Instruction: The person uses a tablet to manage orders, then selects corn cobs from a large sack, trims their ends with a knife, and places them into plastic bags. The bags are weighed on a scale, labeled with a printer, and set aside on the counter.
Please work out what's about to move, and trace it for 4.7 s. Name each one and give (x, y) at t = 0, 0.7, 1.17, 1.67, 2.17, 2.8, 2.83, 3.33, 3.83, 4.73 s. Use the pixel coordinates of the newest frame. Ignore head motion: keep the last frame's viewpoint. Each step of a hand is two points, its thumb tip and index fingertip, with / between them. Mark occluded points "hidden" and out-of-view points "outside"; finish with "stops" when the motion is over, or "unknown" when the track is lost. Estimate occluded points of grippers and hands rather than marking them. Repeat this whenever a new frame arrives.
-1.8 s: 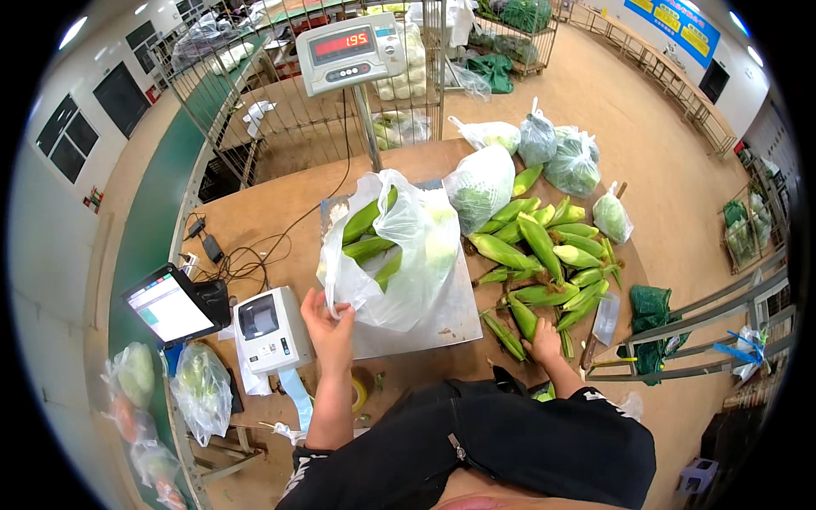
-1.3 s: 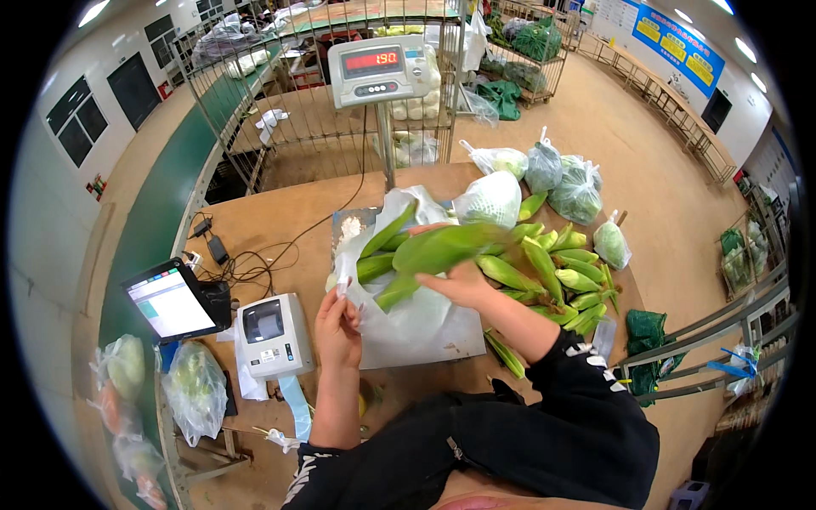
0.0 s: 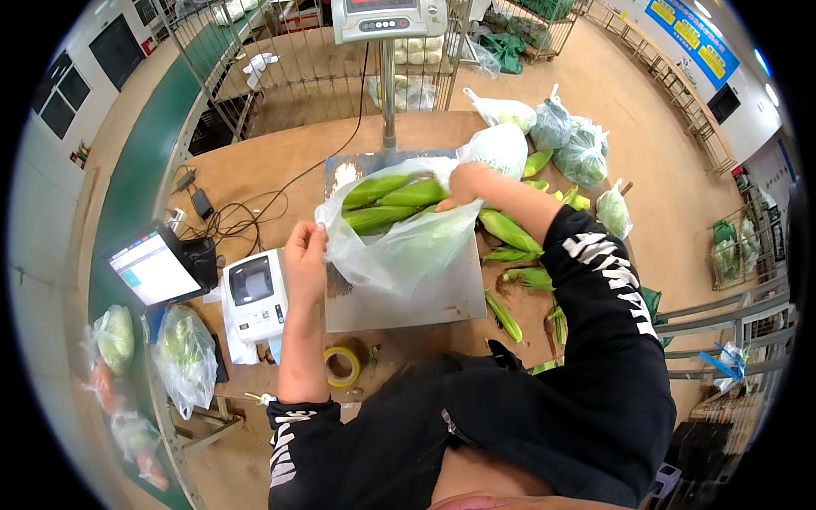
translucent plastic bag of corn cobs: (398, 229) (388, 269) (414, 269) (399, 262) (420, 255) (392, 259) (391, 259) (393, 259) (404, 258) (392, 269)
left hand: (318, 226)/(322, 234) (463, 272)/(462, 250) (450, 240)/(449, 250) (456, 271)/(460, 267) (409, 259)/(404, 260) (459, 252)/(451, 245) (459, 251)/(451, 247) (453, 247)/(452, 243) (416, 291)/(419, 287) (321, 433)/(326, 428)
right hand: (442, 211)/(458, 191) (436, 289)/(442, 270) (466, 250)/(472, 239) (477, 257)/(461, 240) (482, 213)/(493, 214) (463, 240)/(462, 234) (464, 240)/(465, 236) (459, 222)/(444, 213) (444, 223)/(446, 220) (343, 416)/(352, 407)

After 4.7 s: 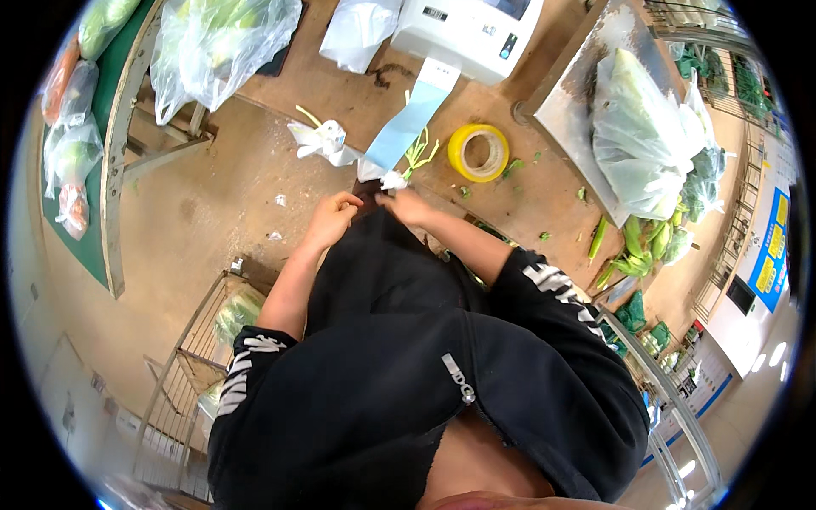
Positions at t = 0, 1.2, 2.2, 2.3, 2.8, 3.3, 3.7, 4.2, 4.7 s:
translucent plastic bag of corn cobs: (641, 138) (641, 138) (641, 138) (641, 138) (641, 138) (663, 166) (688, 253) (780, 261) (705, 192)
translucent white plastic bag: (377, 176) (444, 200) (471, 62) (507, 70) (547, 89) (564, 34) (718, 119) (704, 129) (630, 136)
left hand: (356, 210)/(363, 206) (486, 227)/(469, 206) (376, 19)/outside (434, 41)/(435, 20) (392, 82)/(377, 65) (480, 30)/outside (670, 157)/(700, 132) (577, 136)/(580, 120) (566, 140)/(563, 143)
right hand: (386, 200)/(395, 193) (527, 225)/(552, 204) (708, 118)/(722, 94) (624, 128)/(671, 63) (659, 117)/(678, 78) (661, 165)/(669, 156) (696, 170)/(697, 164) (759, 191)/(763, 177) (668, 141)/(684, 143)

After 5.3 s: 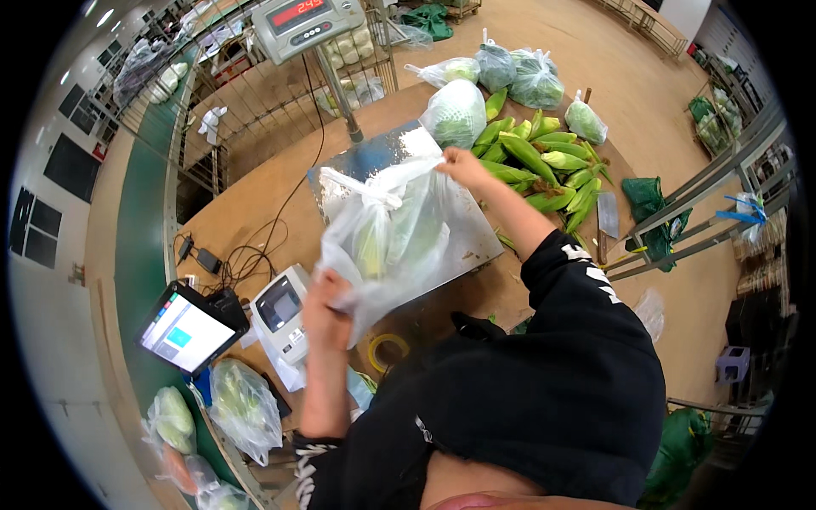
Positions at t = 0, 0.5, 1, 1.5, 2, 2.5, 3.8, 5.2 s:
translucent white plastic bag: (386, 240) (399, 237) (413, 240) (420, 251) (391, 256) (386, 264) (397, 267) (397, 267)
white barcode label: hidden hidden hidden hidden hidden hidden (347, 346) (327, 322)
left hand: (323, 270)/(333, 268) (315, 216)/(325, 200) (468, 225)/(469, 217) (393, 224)/(389, 238) (490, 235)/(486, 248) (495, 258)/(491, 262) (362, 351)/(356, 342) (345, 368)/(329, 363)
right hand: (445, 162)/(452, 161) (474, 166)/(483, 172) (484, 221)/(467, 207) (492, 227)/(497, 234) (512, 213)/(488, 219) (502, 214)/(478, 219) (344, 349)/(340, 342) (348, 323)/(346, 323)

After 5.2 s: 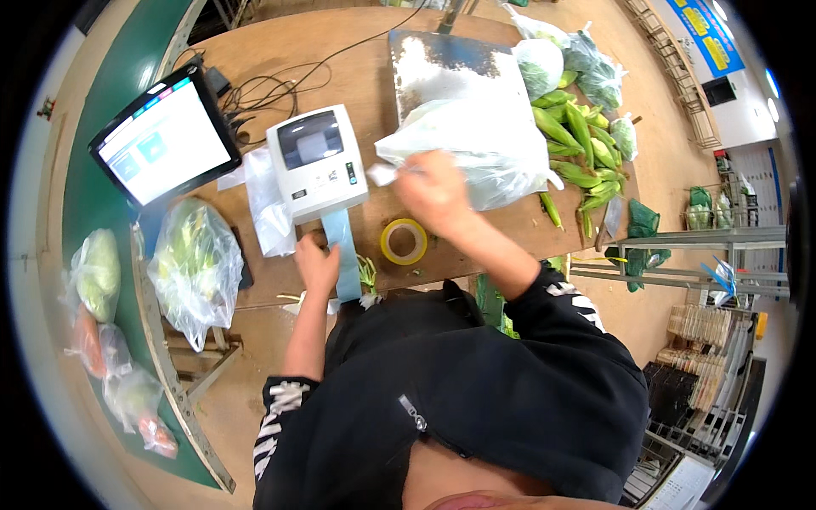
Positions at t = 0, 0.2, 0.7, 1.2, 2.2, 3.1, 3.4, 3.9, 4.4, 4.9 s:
translucent white plastic bag: (472, 150) (472, 150) (472, 150) (468, 147) (157, 341) (146, 325) (146, 370) (169, 383) (175, 371) (158, 357)
white barcode label: (381, 173) hidden hidden hidden hidden hidden hidden hidden (168, 391) (141, 383)
left hand: (334, 247)/(316, 236) (341, 241)/(325, 223) (472, 172)/(480, 140) (480, 164)/(479, 125) (150, 344)/(150, 339) (124, 331)/(125, 322) (116, 375)/(115, 370) (143, 405)/(147, 394) (149, 402)/(152, 388) (123, 398)/(126, 383)
right hand: (405, 183)/(409, 181) (499, 150)/(497, 140) (481, 171)/(503, 128) (493, 156)/(517, 155) (158, 328)/(177, 342) (119, 229)/(112, 197) (163, 186)/(153, 157) (187, 155)/(171, 141) (186, 181)/(181, 168) (313, 234)/(317, 232)

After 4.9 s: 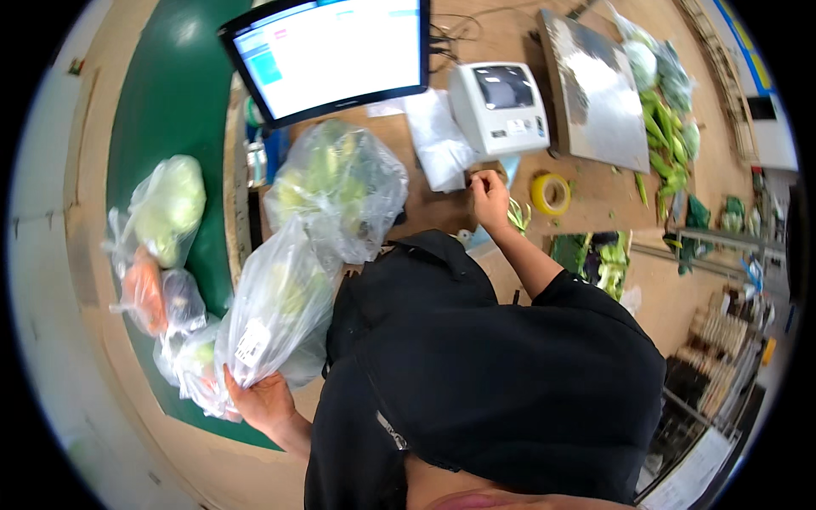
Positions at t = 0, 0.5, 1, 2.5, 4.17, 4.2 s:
translucent white plastic bag: (277, 306) (312, 259) (336, 270) (317, 261) (307, 267) (307, 267)
white barcode label: (252, 342) (286, 291) (348, 304) (308, 291) (318, 287) (318, 286)
left hand: (224, 365)/(228, 344) (240, 308)/(252, 284) (279, 316)/(286, 291) (257, 307)/(270, 286) stops
right hand: (477, 177)/(479, 176) (514, 171)/(526, 169) (514, 153)/(499, 159) (520, 151)/(511, 154) (466, 177)/(470, 172) (446, 189)/(449, 183)

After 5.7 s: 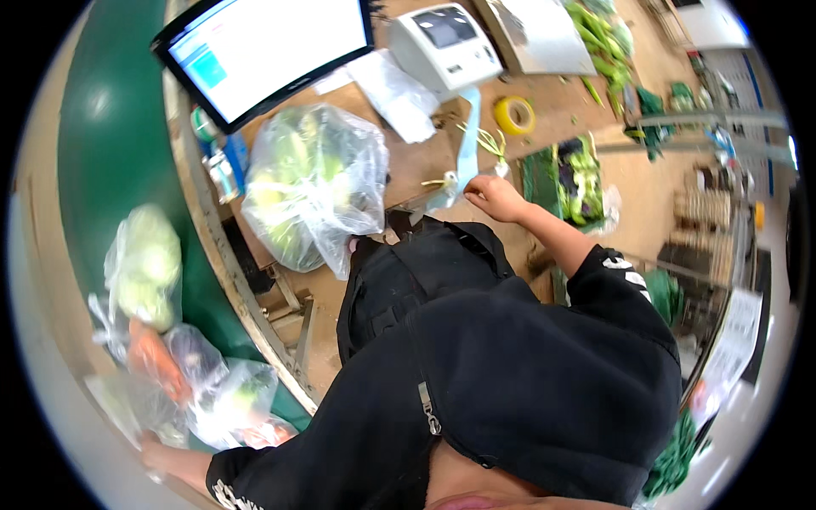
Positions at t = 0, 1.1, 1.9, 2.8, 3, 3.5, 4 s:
empty translucent plastic bag: hidden (526, 244) (630, 179) (628, 56) (591, 26) (587, 26) (606, 31)
pair of green corn cobs in husks: hidden hidden (584, 33) (584, 33) (584, 33) (563, 42) (624, 67)
left hand: (130, 410)/(133, 399) (530, 238)/(525, 229) (630, 188)/(628, 187) (608, 26)/(604, 17) (606, 24)/(602, 2) (599, 24)/(589, 2) (612, 36)/(602, 33)
right hand: (468, 197)/(469, 194) (529, 250)/(534, 245) (638, 179)/(634, 183) (638, 57)/(636, 49) (589, 30)/(594, 28) (565, 43)/(553, 26) (641, 69)/(608, 50)

